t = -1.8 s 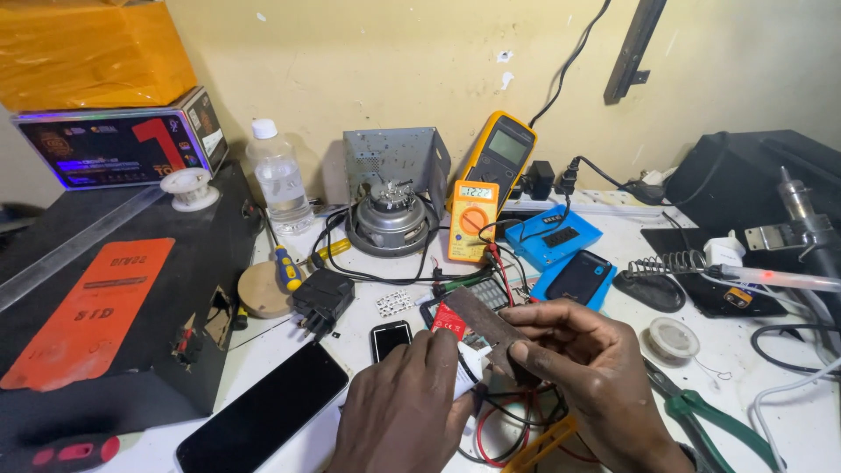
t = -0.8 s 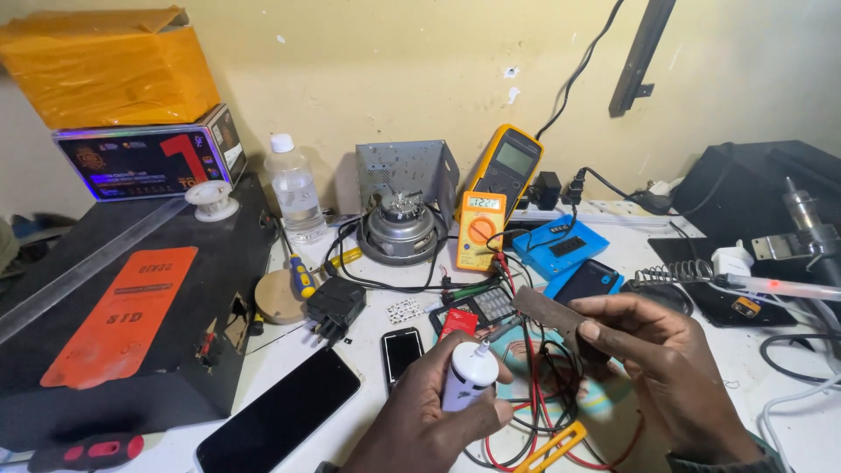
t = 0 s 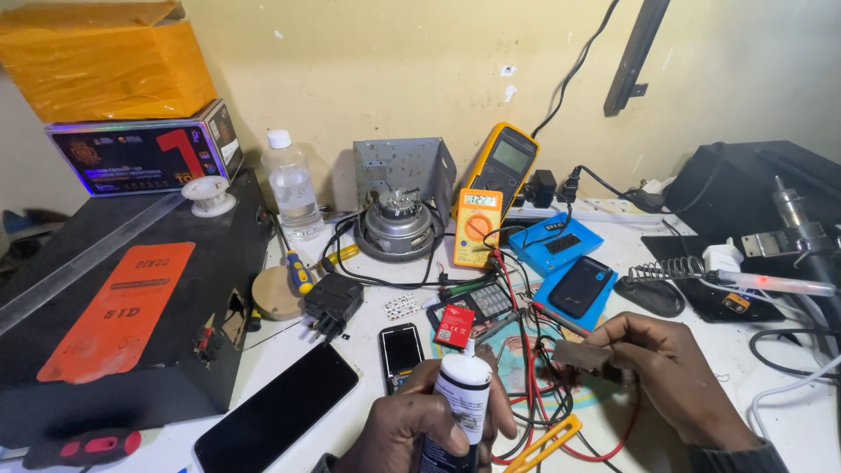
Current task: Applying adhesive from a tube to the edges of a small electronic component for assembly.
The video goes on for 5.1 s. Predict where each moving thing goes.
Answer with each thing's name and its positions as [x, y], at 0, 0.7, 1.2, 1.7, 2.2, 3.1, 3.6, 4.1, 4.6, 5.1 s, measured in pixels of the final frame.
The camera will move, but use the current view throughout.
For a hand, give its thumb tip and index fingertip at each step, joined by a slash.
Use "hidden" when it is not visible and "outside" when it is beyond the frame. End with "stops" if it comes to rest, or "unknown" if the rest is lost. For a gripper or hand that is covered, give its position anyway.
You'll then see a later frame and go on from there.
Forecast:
white and black adhesive tube: [456, 414] [427, 398] [426, 373] [442, 384] [434, 381] [418, 371] stops
flat brown abrasive strip: [587, 359] [543, 394] stops
green-handled precision screwdriver: [463, 286] [463, 286] [481, 266] [499, 245] [518, 224] [519, 345] [530, 337] [535, 337] [537, 335] [538, 327]
left hand: [450, 439]/[497, 401] [472, 360]/[449, 339] [467, 366]/[446, 331] [461, 392]/[457, 337] [460, 369]/[462, 336] [447, 347]/[419, 326] [458, 345]/[422, 331] [458, 353]/[423, 334] [460, 346]/[427, 334] [454, 366]/[428, 327]
right hand: [615, 347]/[591, 346] [579, 338]/[576, 335] [479, 301]/[453, 287] [476, 290]/[472, 284] [511, 244]/[514, 234] [442, 339]/[463, 338] [457, 337]/[489, 334] [460, 338]/[496, 335] [462, 337]/[497, 332] [472, 329]/[497, 324]

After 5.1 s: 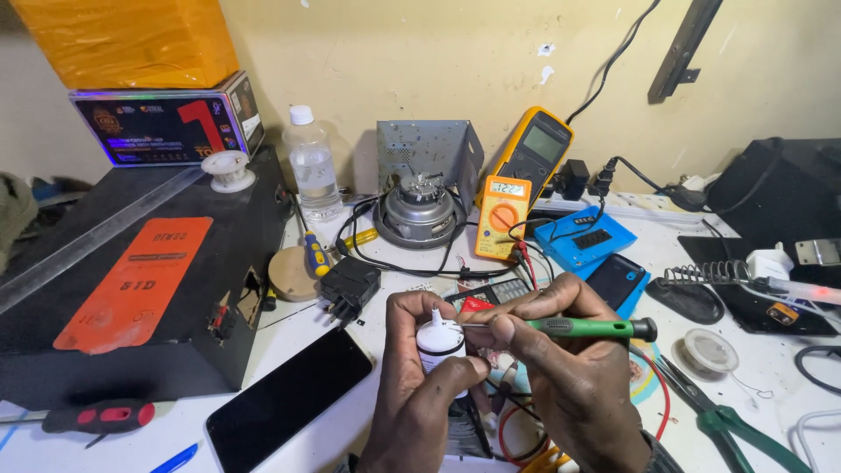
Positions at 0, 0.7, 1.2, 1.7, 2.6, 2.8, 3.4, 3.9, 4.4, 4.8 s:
white and black adhesive tube: [444, 368] [469, 384] [445, 406] [456, 401] [452, 353] [453, 353] [459, 359] [460, 360] [464, 364] [467, 366]
green-handled precision screwdriver: [576, 327] [540, 367] [604, 365] [574, 374] [549, 372] [542, 367] [559, 380] [573, 375] [565, 384] [573, 386]
left hand: [478, 362]/[452, 319] [482, 412]/[482, 315] [486, 419]/[496, 288] [469, 446]/[513, 297] [467, 364]/[461, 307] [464, 369]/[466, 309] [488, 367]/[489, 332] [493, 373]/[497, 333] stops
right hand: [501, 325]/[529, 320] [489, 336]/[490, 348] [548, 366]/[546, 378] [488, 379]/[467, 355] [477, 346]/[484, 346] [479, 346]/[490, 341] [496, 342]/[488, 334] [526, 351]/[497, 338] [517, 356]/[480, 340] [535, 374]/[496, 349]

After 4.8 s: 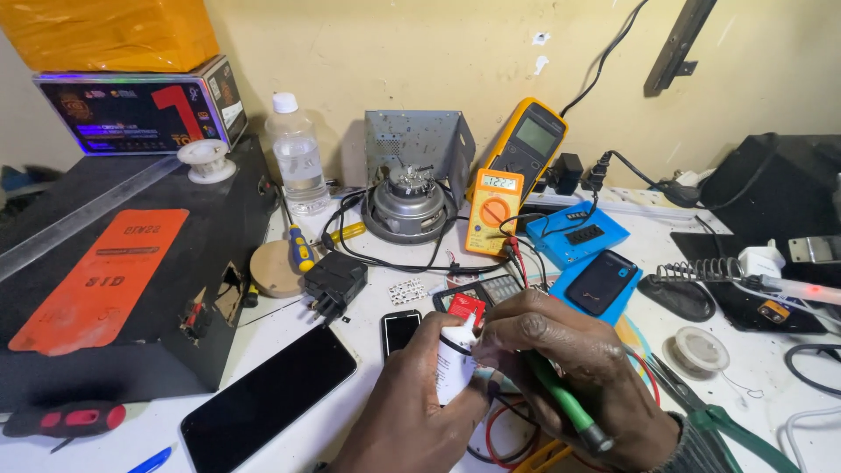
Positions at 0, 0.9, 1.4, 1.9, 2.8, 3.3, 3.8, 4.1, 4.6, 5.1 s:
white and black adhesive tube: [452, 371] [435, 352] [392, 343] [394, 344] [334, 301] [353, 298] [412, 330] [424, 340] [432, 345] [430, 345]
green-handled precision screwdriver: [561, 395] [573, 372] [460, 459] [472, 471] stops
small white tube cap: hidden hidden hidden hidden hidden hidden [497, 276] [488, 297] [490, 306] [469, 315]
left hand: [477, 383]/[488, 333] [478, 355]/[475, 321] [399, 270]/[405, 300] [419, 286]/[410, 286] [366, 256]/[343, 256] [386, 268]/[368, 257] [434, 348]/[408, 314] [438, 359]/[419, 318] [446, 362]/[425, 325] [438, 366]/[420, 329]
right hand: [520, 385]/[482, 355] [539, 350]/[515, 352] outside/[443, 453] [609, 354]/[610, 352] [468, 288]/[447, 282] [447, 291]/[437, 291] [512, 272]/[506, 274] [498, 296]/[489, 283] [496, 302]/[481, 294] [482, 310]/[469, 301]

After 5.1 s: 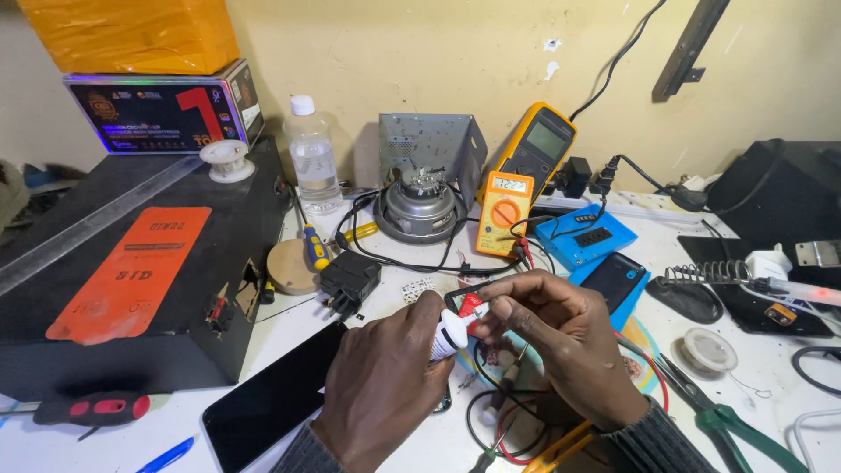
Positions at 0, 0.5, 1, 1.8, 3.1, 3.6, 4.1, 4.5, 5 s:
white and black adhesive tube: [443, 340] [441, 342] [446, 353] [459, 339] [295, 264] stops
left hand: [452, 359]/[435, 324] [445, 362]/[436, 314] [433, 374]/[441, 328] [473, 365]/[455, 332] [418, 284]/[410, 283] [416, 303]/[413, 287] [403, 284]/[408, 288] [389, 281]/[409, 290] [382, 289]/[412, 290]
right hand: [497, 305]/[484, 296] [483, 330]/[474, 314] [480, 337]/[477, 344] [507, 294]/[532, 337] [532, 268]/[555, 310] [531, 269]/[554, 309] [529, 271]/[552, 311] [491, 300]/[505, 318] [434, 309]/[437, 307]

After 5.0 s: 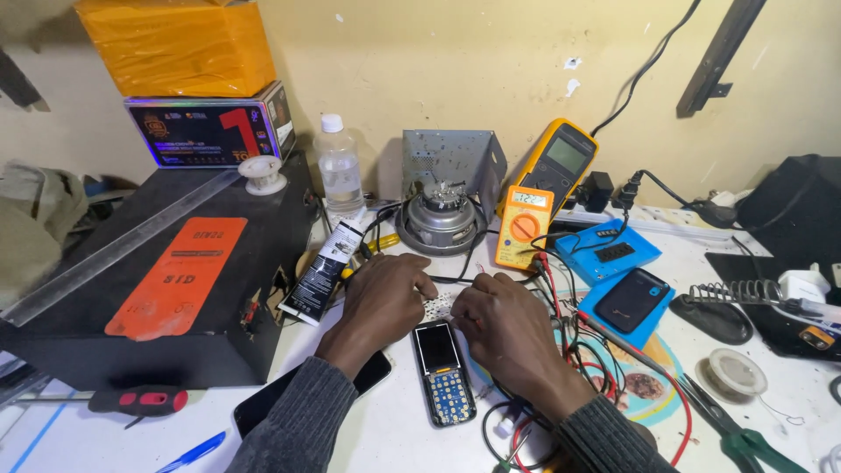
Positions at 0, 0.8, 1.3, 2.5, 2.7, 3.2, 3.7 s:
white perforated keypad membrane: [438, 306] [426, 306] [450, 292] [530, 292] [540, 302] [546, 320] [536, 319]
left hand: [405, 298]/[434, 300] [414, 298]/[431, 295] [432, 281]/[431, 282] [499, 307]/[499, 312] [508, 316]/[511, 322] [512, 324]/[515, 336] [445, 311]/[441, 324]
right hand: [455, 319]/[458, 317] [453, 315]/[448, 314] [476, 304]/[470, 299] [536, 307]/[534, 293] [545, 308]/[538, 291] [546, 320]/[543, 296] [550, 306]/[549, 305]

